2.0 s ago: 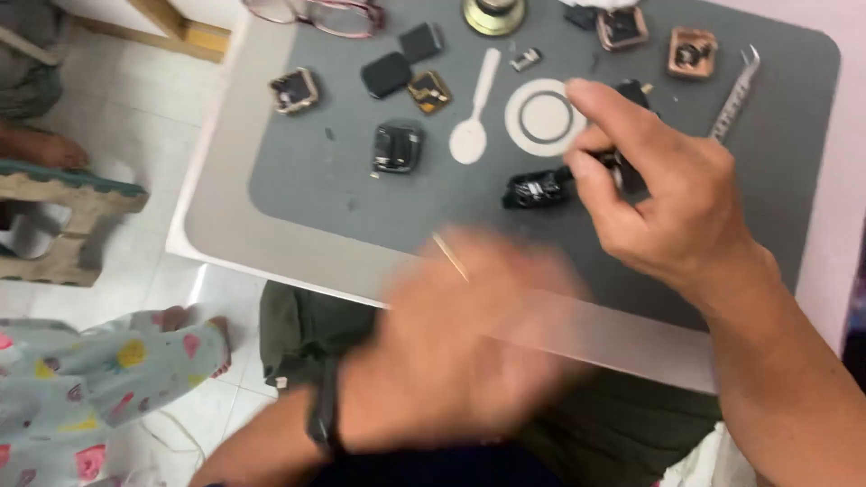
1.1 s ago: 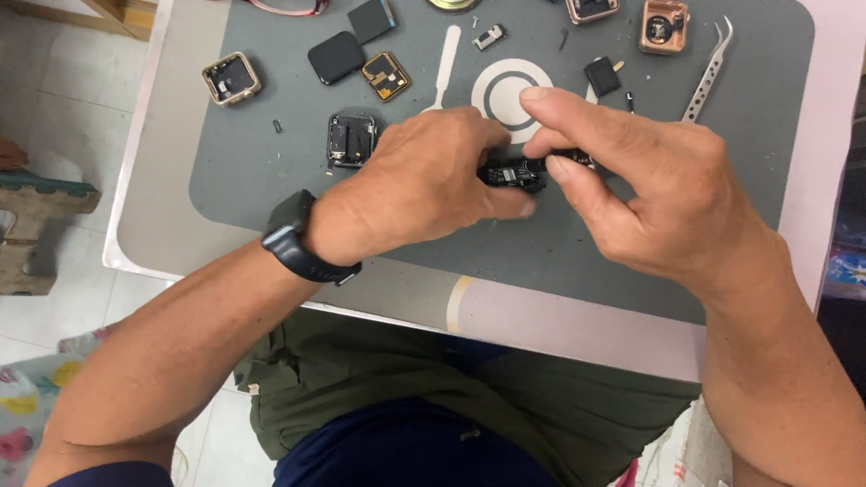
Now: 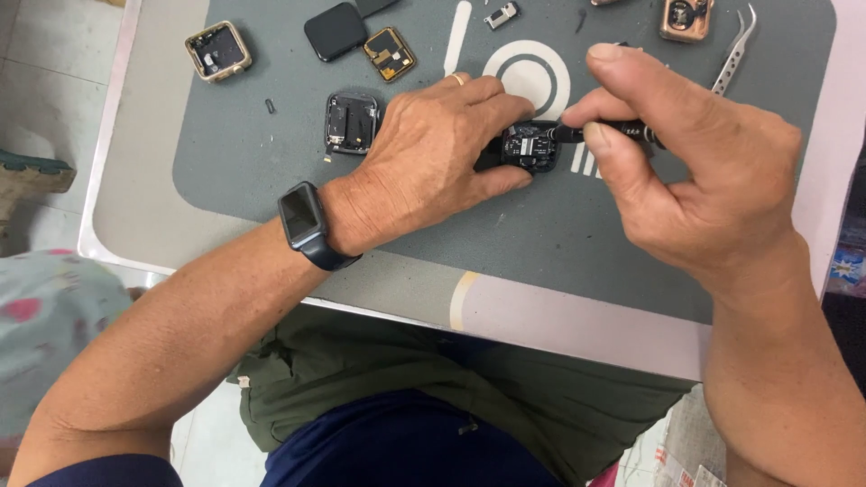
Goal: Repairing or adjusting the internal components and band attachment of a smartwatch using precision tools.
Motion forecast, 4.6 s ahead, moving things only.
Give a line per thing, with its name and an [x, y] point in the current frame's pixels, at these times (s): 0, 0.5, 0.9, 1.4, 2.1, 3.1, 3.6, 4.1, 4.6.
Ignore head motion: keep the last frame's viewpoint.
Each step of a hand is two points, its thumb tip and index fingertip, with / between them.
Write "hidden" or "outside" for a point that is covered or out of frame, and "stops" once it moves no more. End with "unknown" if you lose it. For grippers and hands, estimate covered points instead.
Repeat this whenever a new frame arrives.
opened black smartwatch: [528, 146] [529, 146] [529, 145] [526, 121] [528, 114] [526, 117] [532, 113] [524, 126] [524, 123]
black precision screwdriver: [616, 133] [615, 135] [613, 134] [588, 78] [602, 63] [591, 71] [593, 78] hidden hidden
left hand: [523, 176]/[524, 113] [524, 176]/[524, 113] [524, 175]/[524, 113] [522, 154]/[518, 90] [523, 144]/[523, 77] [521, 148]/[525, 77] [521, 143]/[541, 71] [509, 151]/[534, 82] [511, 154]/[529, 81]
right hand: [610, 110]/[608, 59] [609, 110]/[603, 69] [601, 110]/[597, 74] [590, 68]/[548, 42] [596, 61]/[542, 34] [578, 57]/[535, 40] [598, 84]/[524, 29] [573, 49]/[538, 62] [576, 70]/[501, 53]

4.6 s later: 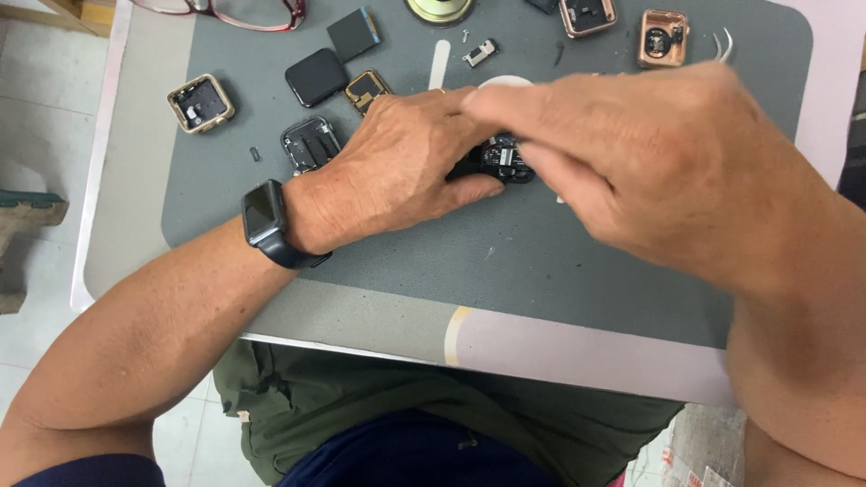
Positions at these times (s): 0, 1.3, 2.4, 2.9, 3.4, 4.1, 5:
right hand: [548, 118]/[474, 104] [551, 128]/[487, 109] [578, 143]/[503, 101] [536, 112]/[601, 157] [577, 132]/[533, 111] [567, 136]/[493, 120] [569, 137]/[477, 110]

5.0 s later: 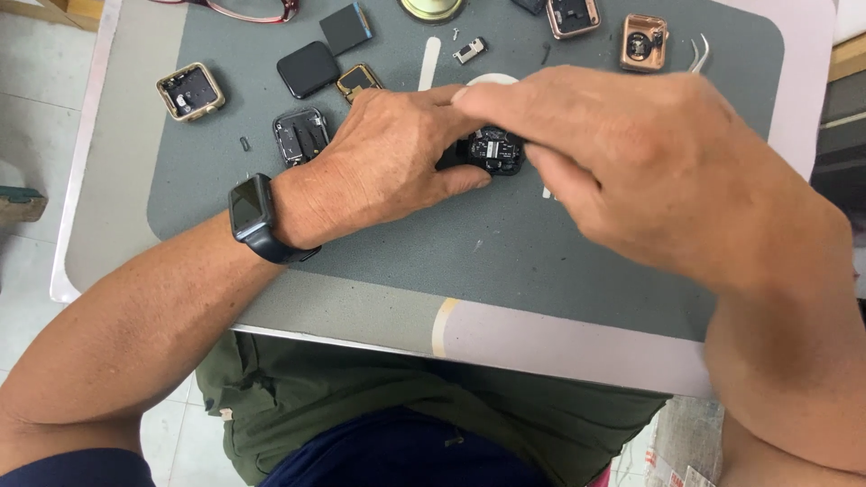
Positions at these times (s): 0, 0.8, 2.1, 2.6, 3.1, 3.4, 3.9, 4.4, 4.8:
opened black smartwatch: [495, 149] [487, 149] [489, 150] [494, 149] [488, 150] [480, 151] [495, 146] [505, 144] [535, 123]
black precision screwdriver: hidden hidden hidden [537, 136] [534, 131] [533, 127] [558, 134] [584, 117] [627, 88]
left hand: [481, 175]/[485, 122] [479, 174]/[493, 112] [478, 173]/[498, 108] [481, 175]/[496, 108] [482, 175]/[497, 104] [482, 174]/[494, 109] [481, 173]/[488, 111] [493, 171]/[508, 106] [520, 152]/[537, 91]
right hand: [553, 128]/[466, 99] [522, 121]/[473, 96] [529, 92]/[511, 110] [555, 124]/[476, 90] [540, 102]/[497, 105] [507, 117]/[476, 66] [540, 131]/[544, 75] [558, 105]/[581, 50] [602, 82]/outside

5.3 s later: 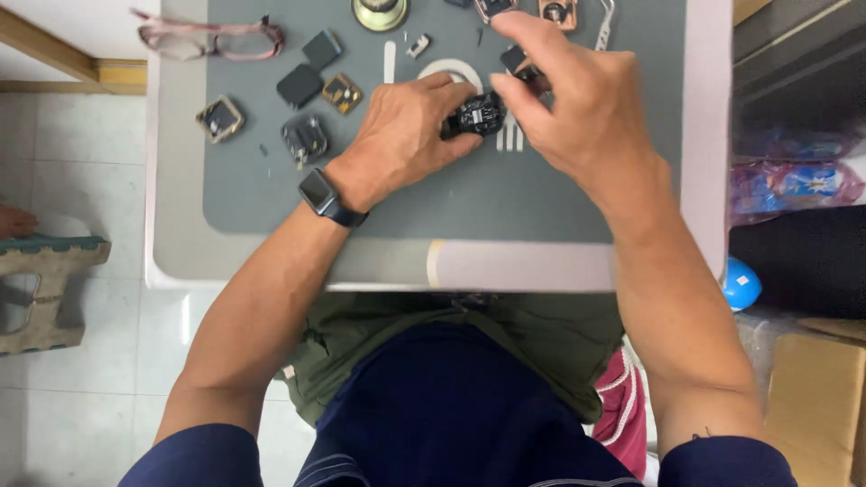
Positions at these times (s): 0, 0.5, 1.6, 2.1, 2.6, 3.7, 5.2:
opened black smartwatch: [478, 115] [471, 149] [474, 187] [473, 186] [469, 192] [468, 192] [469, 200]
black precision screwdriver: [525, 76] [524, 141] [512, 211] [525, 209] [496, 217] stops
left hand: [472, 136]/[473, 93] [469, 169]/[468, 127] [470, 205]/[470, 159] [466, 204]/[467, 159] [469, 208]/[469, 168] [466, 209]/[467, 171] [454, 211]/[466, 189]
right hand: [508, 70]/[502, 24] [505, 135]/[502, 120] [515, 210]/[483, 173] [509, 198]/[499, 170] [496, 215]/[474, 193] [500, 204]/[460, 175] [486, 205]/[466, 190]

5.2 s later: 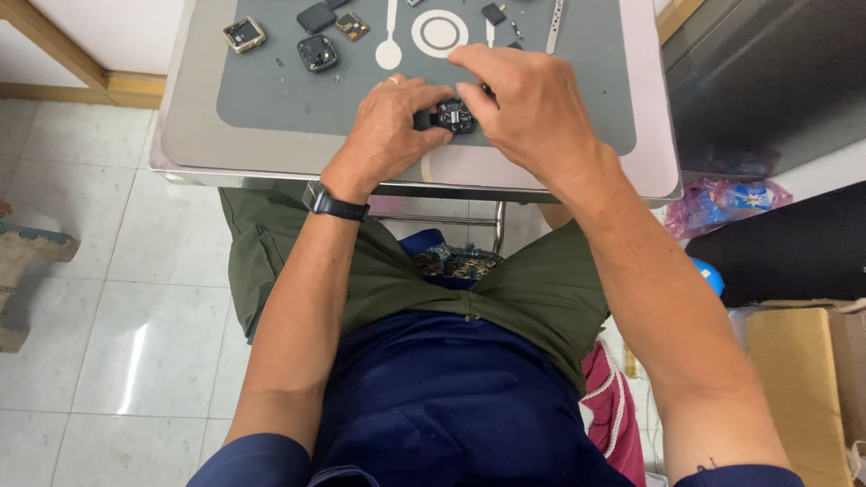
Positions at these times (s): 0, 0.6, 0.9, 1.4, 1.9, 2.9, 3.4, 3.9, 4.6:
right hand: [470, 81]/[453, 61] [470, 92]/[438, 61] [479, 95]/[439, 53] [471, 78]/[488, 94] [489, 112]/[457, 90] [489, 91]/[459, 52] [477, 79]/[467, 64] [471, 84]/[467, 73] [465, 76]/[460, 67]

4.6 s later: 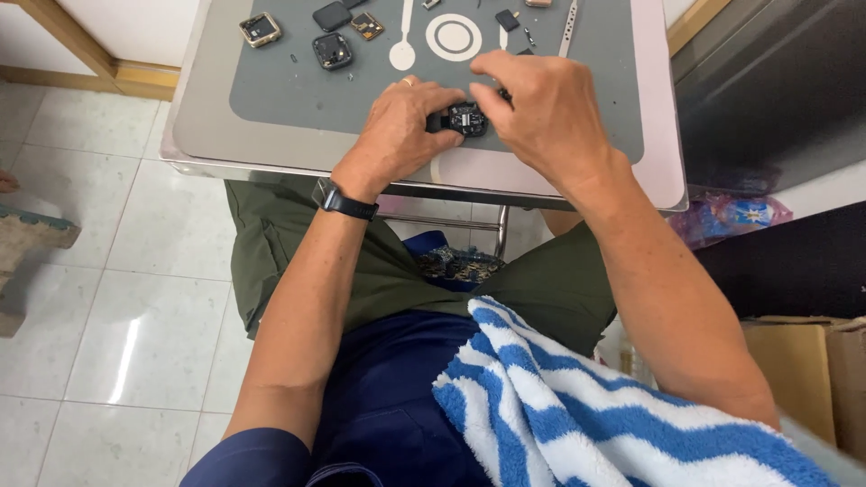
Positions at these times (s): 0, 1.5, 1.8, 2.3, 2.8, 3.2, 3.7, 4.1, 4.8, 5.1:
right hand: [483, 81]/[479, 72] [493, 85]/[496, 94] [485, 84]/[508, 107] [500, 96]/[474, 57] [492, 77]/[482, 73] [489, 82]/[496, 100] [496, 100]/[457, 45] [494, 99]/[457, 62] [493, 101]/[467, 80] [489, 101]/[452, 59]

